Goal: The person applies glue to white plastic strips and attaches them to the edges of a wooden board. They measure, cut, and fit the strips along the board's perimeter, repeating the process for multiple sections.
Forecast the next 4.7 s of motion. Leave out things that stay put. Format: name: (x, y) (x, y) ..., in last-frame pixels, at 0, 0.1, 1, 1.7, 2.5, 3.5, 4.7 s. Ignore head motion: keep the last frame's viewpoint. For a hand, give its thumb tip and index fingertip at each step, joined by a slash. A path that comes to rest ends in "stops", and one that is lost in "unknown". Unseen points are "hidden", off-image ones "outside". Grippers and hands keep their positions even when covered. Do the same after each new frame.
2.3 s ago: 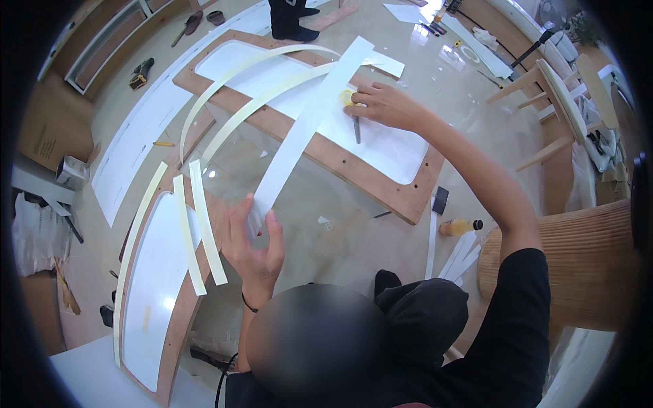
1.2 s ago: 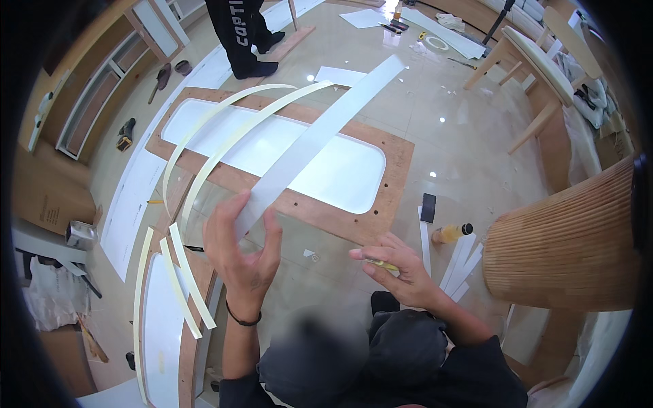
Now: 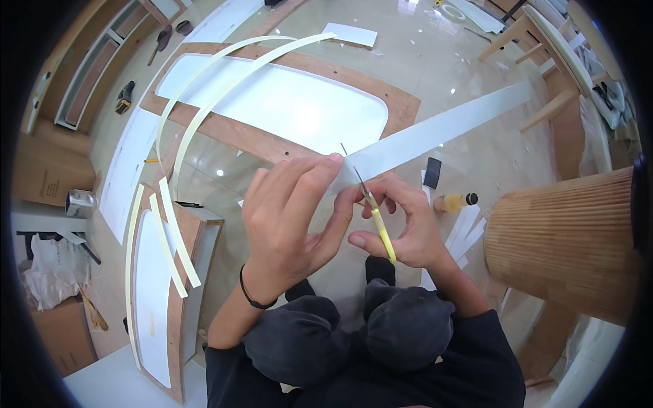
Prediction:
yellow-handled scissors: (373, 207) (373, 208) (378, 213) (374, 217) (379, 245) (402, 228) (400, 256)
white plastic strip: (428, 135) (428, 136) (431, 142) (439, 151) (399, 190) stops
short white plastic offcut: hidden hidden hidden hidden (322, 238) (265, 257) (265, 257)
left hand: (340, 189)/(337, 160) (340, 192)/(338, 163) (339, 202)/(340, 170) (341, 207)/(341, 180) (321, 253)/(319, 229) (328, 236)/(325, 229) (363, 253)/(358, 247)
right hand: (350, 243)/(354, 195) (351, 244)/(355, 199) (355, 235)/(364, 220) (347, 239)/(364, 222) (367, 253)/(377, 239) (393, 232)/(411, 230) (411, 252)/(412, 246)

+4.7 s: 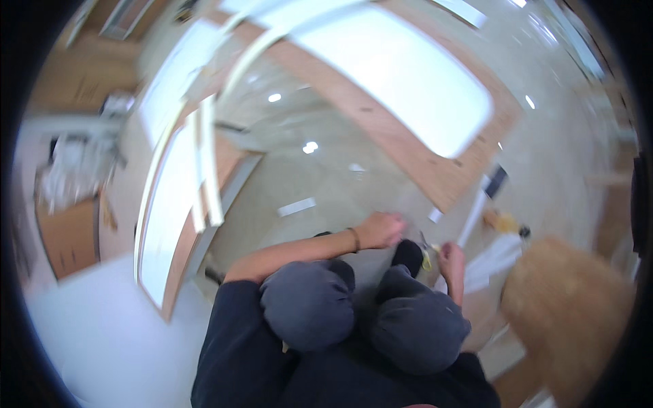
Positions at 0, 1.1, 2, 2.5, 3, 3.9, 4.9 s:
white plastic strip: (471, 219) hidden (476, 217) (479, 204) (475, 204) (484, 197) (486, 193)
short white plastic offcut: (297, 207) (291, 230) hidden hidden hidden hidden hidden
left hand: (398, 237)/(395, 229) (299, 241)/(292, 233) (409, 215)/(412, 216) (427, 230)/(427, 223) (424, 217)/(420, 238) stops
right hand: (442, 251)/(445, 245) (534, 210)/(539, 200) (496, 175)/(485, 162) (492, 159)/(480, 149) stops

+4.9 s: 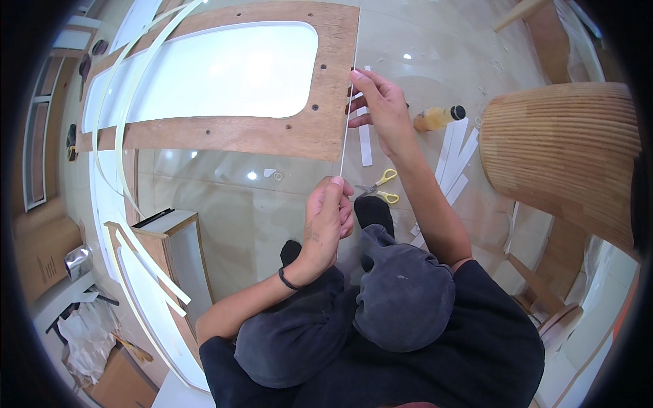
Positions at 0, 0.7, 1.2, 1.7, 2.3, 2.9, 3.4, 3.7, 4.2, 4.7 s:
yellow-handled scissors: (374, 190) (374, 190) (377, 188) (394, 188) (404, 204) (406, 211) (405, 211) (406, 213) (408, 214) (412, 218)
white plastic strip: (348, 112) (346, 112) (387, 98) (455, 99) (444, 111) (460, 130) (457, 134) (457, 134) (465, 134) (475, 139)
left hand: (336, 176)/(349, 195) (335, 177)/(347, 195) (350, 183)/(352, 183) (351, 183)/(333, 155) (373, 174)/(352, 149) (383, 191)/(366, 163) (373, 200)/(368, 166) (376, 202)/(373, 167) (381, 207)/(375, 171) (385, 216)/(380, 182)
right hand: (353, 73)/(344, 75) (352, 73)/(343, 71) (385, 180)/(382, 159) (404, 197)/(400, 184) (380, 237)/(386, 198) (381, 243)/(383, 198) (382, 243)/(385, 200) (384, 240)/(390, 206) (386, 242)/(406, 224) (386, 245)/(412, 226)

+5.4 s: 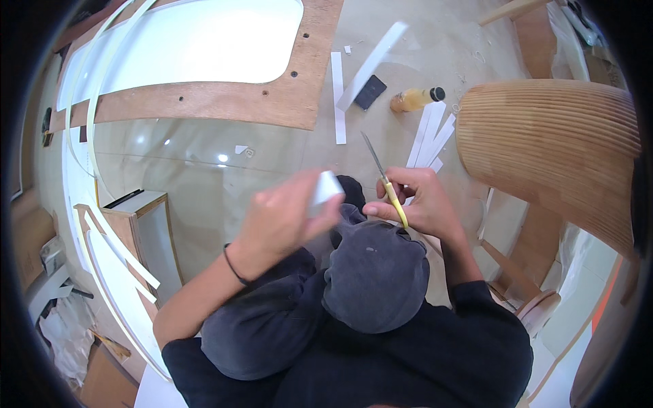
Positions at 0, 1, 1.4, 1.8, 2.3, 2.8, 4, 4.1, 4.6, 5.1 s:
yellow-handled scissors: (386, 182) (378, 162) (376, 148) (364, 149) (361, 157) (366, 158) stops
white plastic strip: (338, 96) (338, 96) (338, 96) (338, 96) (338, 96) (338, 96) (404, 112) (434, 90) (321, 50) (354, 67)
white plastic strip: (372, 64) (372, 64) (372, 64) (372, 64) (365, 65) (357, 66) (365, 151) (337, 124) (287, 33) (327, 26)
small white plastic offcut: (326, 189) (218, 287) (217, 280) (219, 278) hidden hidden hidden hidden hidden hidden
left hand: (331, 201)/(320, 174) (232, 290)/(212, 291) (222, 285)/(212, 284) (222, 284)/(211, 280) (288, 310)/(280, 296) (252, 285)/(242, 272) (340, 179)/(343, 180) (302, 170)/(308, 176) (251, 70)/(243, 60) (280, 77)/(272, 65)
right hand: (369, 206)/(393, 197) (380, 170)/(387, 156) (383, 163)/(387, 152) (370, 155)/(378, 141) (368, 161)/(375, 146) (339, 89)/(350, 78) (404, 111)/(402, 100) (425, 92)/(422, 86) (311, 56)/(334, 44) (355, 43)/(359, 41)

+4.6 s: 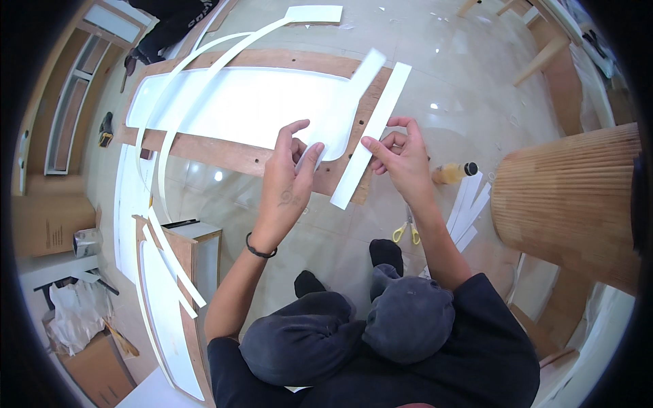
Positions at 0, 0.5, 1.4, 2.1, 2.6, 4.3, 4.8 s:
white plastic strip: (373, 135) (400, 150) (395, 142) (374, 142) (387, 135) (369, 141) (372, 139)
white plastic strip: (345, 107) (330, 129) (305, 124) (315, 104) (351, 113) (353, 136) (358, 134)
left hand: (317, 148)/(310, 136) (340, 157)/(334, 145) (314, 148)/(310, 143) (304, 162)/(298, 140) (337, 178)/(335, 158) (335, 212)/(342, 184) (333, 212)/(351, 190)
right hand: (365, 139)/(384, 127) (401, 128)/(405, 124) (413, 120)/(402, 112) (379, 125)/(391, 105) (392, 109)/(400, 106) (371, 119)/(385, 104) (377, 112)/(387, 99)

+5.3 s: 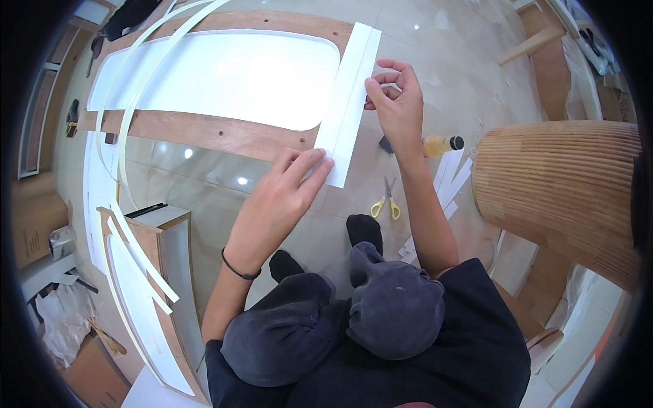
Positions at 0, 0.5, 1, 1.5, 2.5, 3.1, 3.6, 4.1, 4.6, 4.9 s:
white plastic strip: (356, 107) (360, 105) (359, 107) (358, 105) (359, 101) (356, 98) (353, 101) (353, 100) (357, 92) (353, 91)
white plastic strip: (340, 100) (338, 95) (339, 97) (339, 94) (340, 92) (336, 91) stops
glue bottle with black cap: (441, 146) (441, 146) (441, 146) (441, 146) (436, 146) (480, 28) (423, 29) (397, 27) outside outside
left hand: (307, 189)/(324, 160) (306, 188)/(321, 160) (322, 192)/(326, 164) (330, 181)/(335, 159) (331, 181)/(336, 158) (336, 179)/(337, 162) (339, 174)/(340, 156) (337, 173)/(345, 155) stops
right hand: (363, 78)/(377, 64) (356, 78)/(382, 61) (356, 77)/(380, 60) (354, 74)/(377, 58) (442, 129)/(434, 149) (512, 23)/(507, 13) (456, 22)/(429, 20) (435, 17)/(411, 16) outside outside

